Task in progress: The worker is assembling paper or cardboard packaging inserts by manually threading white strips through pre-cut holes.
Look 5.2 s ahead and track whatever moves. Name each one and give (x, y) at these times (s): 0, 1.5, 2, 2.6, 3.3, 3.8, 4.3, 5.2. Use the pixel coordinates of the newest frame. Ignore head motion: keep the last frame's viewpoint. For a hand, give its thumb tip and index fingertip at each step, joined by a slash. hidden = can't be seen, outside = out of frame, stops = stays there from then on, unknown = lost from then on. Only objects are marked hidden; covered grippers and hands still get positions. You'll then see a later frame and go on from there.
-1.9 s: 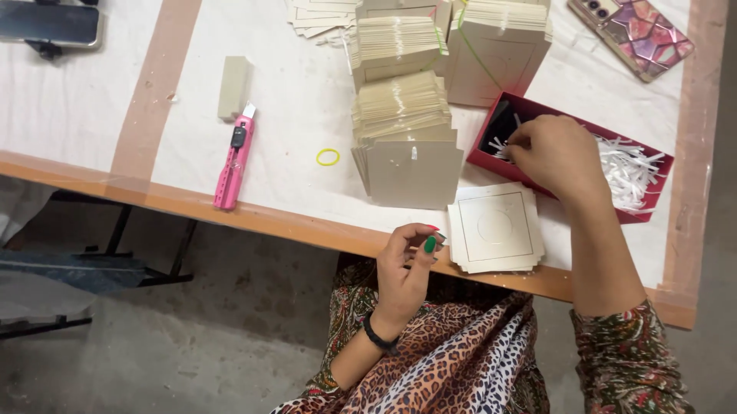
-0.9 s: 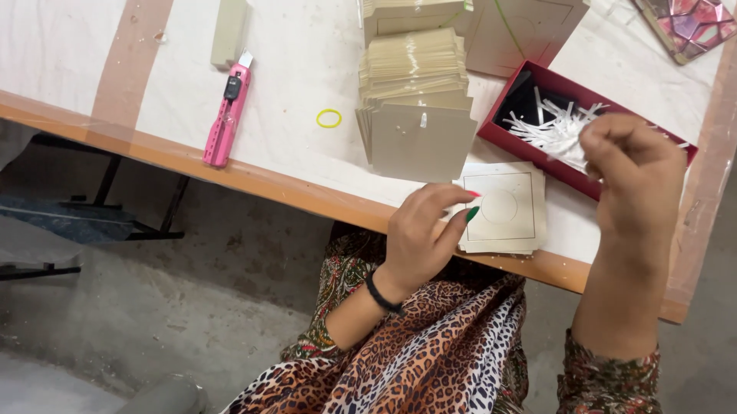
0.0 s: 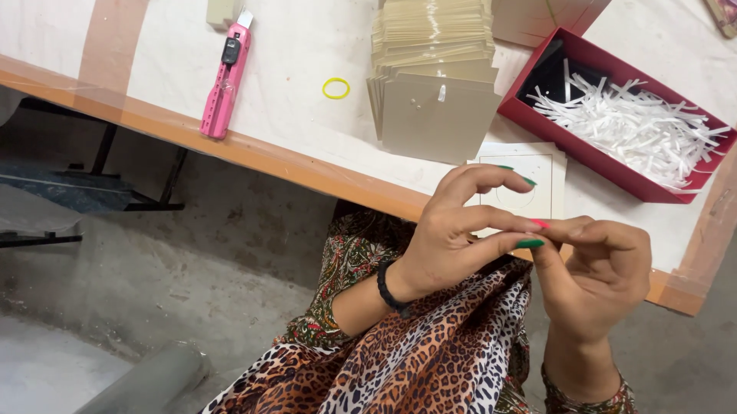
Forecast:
beige notched card: (518, 187) (511, 192) (549, 210) (547, 211) (553, 220) (537, 187) (537, 180) (545, 210)
thin white strip: hidden hidden (558, 216) (534, 227) (554, 224) (561, 257) (546, 248) (538, 250)
left hand: (525, 244)/(528, 227) (468, 172)/(476, 136) (500, 200)/(524, 178) (522, 232)/(521, 219) (520, 236)/(529, 220) (520, 257)/(543, 249) (538, 246)/(531, 228) (526, 247)/(515, 237)
right hand: (541, 238)/(582, 235) (526, 160)/(526, 158) (552, 211)/(561, 212) (515, 236)/(529, 231) (558, 228)/(561, 235) (572, 249)/(568, 237) (553, 253)/(557, 240) (540, 258)/(541, 251)

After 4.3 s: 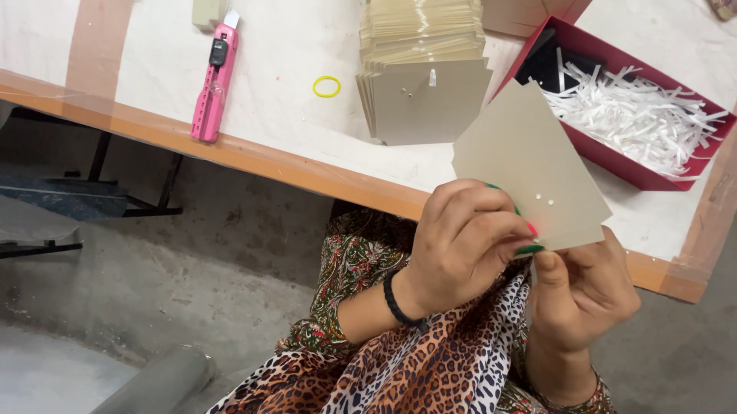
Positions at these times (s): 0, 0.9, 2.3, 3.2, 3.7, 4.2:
beige notched card: (530, 173) (540, 202) (441, 115) (428, 116) stops
thin white strip: (539, 244) (532, 244) hidden (431, 95) stops
thin white strip: hidden hidden hidden hidden (596, 59) (567, 147)
left hand: (532, 240)/(524, 223) (520, 241)/(509, 231) (449, 205)/(438, 192) (443, 203)/(436, 191) (447, 202)/(439, 188) (509, 179)/(541, 163)
right hand: (548, 247)/(552, 232) (536, 252)/(537, 244) (462, 91)/(472, 90) (590, 61)/(592, 71) (612, 56)/(616, 56) (570, 149)/(571, 143)

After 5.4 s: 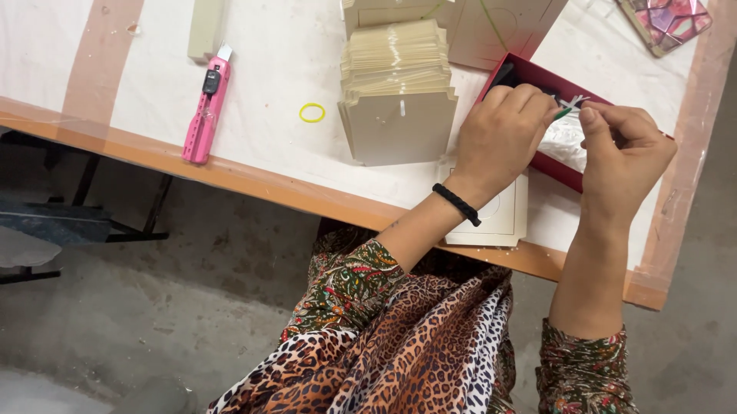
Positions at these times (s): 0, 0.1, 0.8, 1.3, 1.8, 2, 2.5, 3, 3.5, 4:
thin white strip: (572, 106) (573, 107) (512, 230) (500, 251) hidden hidden hidden hidden hidden hidden
left hand: (556, 113)/(547, 108) (555, 111)/(549, 100) (498, 244)/(511, 244) (499, 261)/(500, 247) (486, 251)/(480, 211) (484, 251)/(479, 210) (474, 250)/(472, 209) (480, 253)/(476, 217) (465, 248)/(451, 218) (437, 218)/(432, 198)
right hand: (581, 108)/(586, 106) (585, 110)/(589, 110) (549, 228)/(523, 212) (510, 254)/(504, 250) (489, 269)/(494, 245) (490, 265)/(496, 247) (500, 252)/(496, 240) (484, 263)/(480, 249) (480, 255)/(482, 251) (489, 185)/(490, 176)

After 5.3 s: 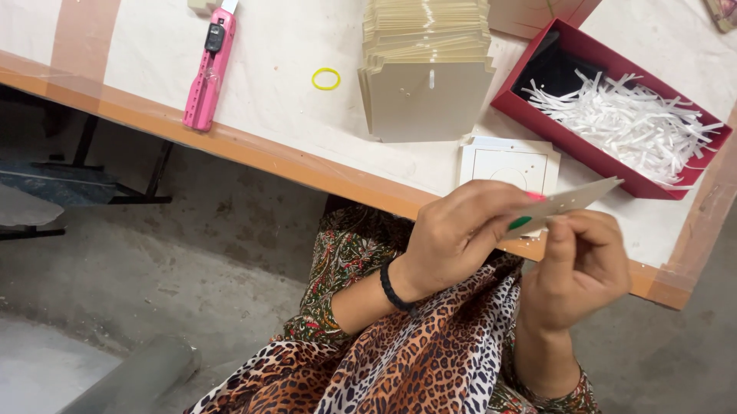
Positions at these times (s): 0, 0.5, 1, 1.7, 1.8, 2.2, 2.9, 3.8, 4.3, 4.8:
beige notched card: (555, 207) (563, 208) (555, 199) (545, 157) (540, 158) (557, 175) (549, 203) (558, 194) (532, 179) (516, 169)
thin white strip: (553, 219) (560, 214) (559, 220) (557, 228) (553, 229) (536, 233) (539, 236) (542, 236) hidden hidden
left hand: (518, 219)/(525, 197) (518, 222)/(530, 208) (517, 239)/(542, 227) (543, 227)/(544, 210) (540, 223)/(537, 209) (531, 220)/(517, 214) (515, 220)/(524, 225) (527, 240)/(527, 236) (530, 242)/(515, 231) (521, 231)/(508, 222)
right hand: (554, 220)/(556, 222) (567, 217)/(563, 225) (572, 220)/(563, 230) (565, 234)/(551, 225) (561, 237)/(551, 226) (550, 239)/(550, 225) (550, 241)/(548, 236) (555, 244)/(549, 238) (531, 252)/(547, 250) (525, 236)/(541, 239)

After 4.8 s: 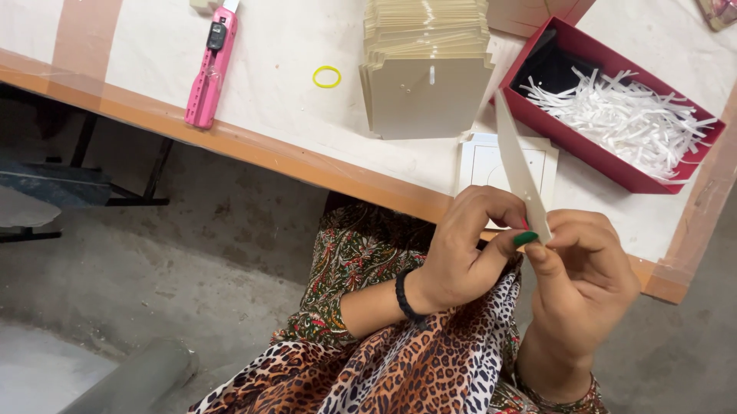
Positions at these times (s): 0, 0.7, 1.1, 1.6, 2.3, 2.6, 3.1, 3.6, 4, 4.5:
beige notched card: (521, 173) (440, 114) (431, 110) stops
thin white strip: hidden hidden hidden (623, 80) (553, 222) (555, 220) (550, 219) (545, 218) (541, 217) hidden
left hand: (525, 234)/(512, 225) (442, 192)/(435, 182) (459, 170)/(453, 161) (463, 162)/(461, 153) (552, 235)/(564, 209) (530, 231)/(540, 221) (530, 236)/(538, 227) (532, 232)/(550, 214) (538, 230)/(546, 204) (530, 221)/(532, 215)
right hand: (529, 239)/(545, 242) (465, 68)/(474, 65) (651, 77)/(652, 75) (638, 76)/(641, 85) (553, 222)/(557, 219) (550, 221)/(563, 209) (538, 238)/(546, 223) (558, 223)/(549, 218) (548, 227)/(543, 222) (533, 227)/(537, 218)

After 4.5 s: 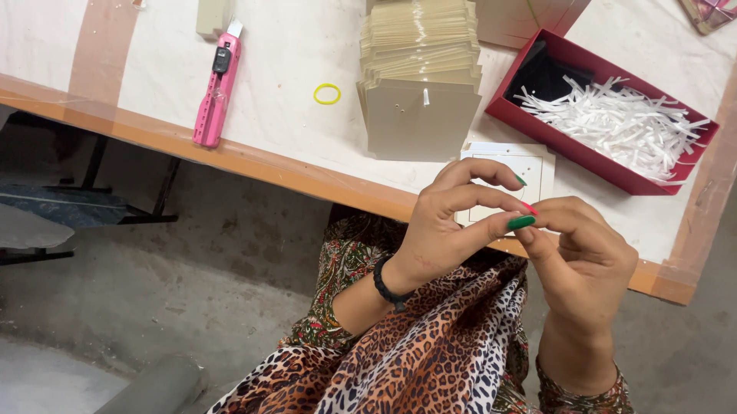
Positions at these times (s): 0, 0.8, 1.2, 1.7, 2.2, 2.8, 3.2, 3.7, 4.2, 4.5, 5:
beige notched card: (507, 189) (501, 192) (492, 191) (539, 207) (544, 203) (546, 206) (551, 208) (529, 173) (523, 164) (533, 174) (549, 201)
thin white strip: hidden hidden hidden (555, 227) (553, 221) (552, 214) (557, 210) (560, 239) (543, 230) (526, 238) hidden
left hand: (515, 222)/(518, 216) (475, 182)/(474, 163) (498, 188)/(495, 159) (510, 188)/(529, 164) (517, 224)/(522, 209) (508, 216)/(526, 198) (510, 222)/(531, 207) (511, 248)/(533, 239) (533, 229)/(529, 215) (521, 225)/(508, 215) (522, 242)/(520, 226)
right hand: (521, 228)/(525, 220) (518, 169)/(522, 168) (503, 169)/(506, 149) (546, 219)/(551, 216) (524, 219)/(534, 220) (562, 220)/(557, 221) (565, 216)/(560, 220) (571, 240)/(567, 213) (549, 232)/(545, 233) (530, 240)/(533, 230) (556, 239)/(550, 237)

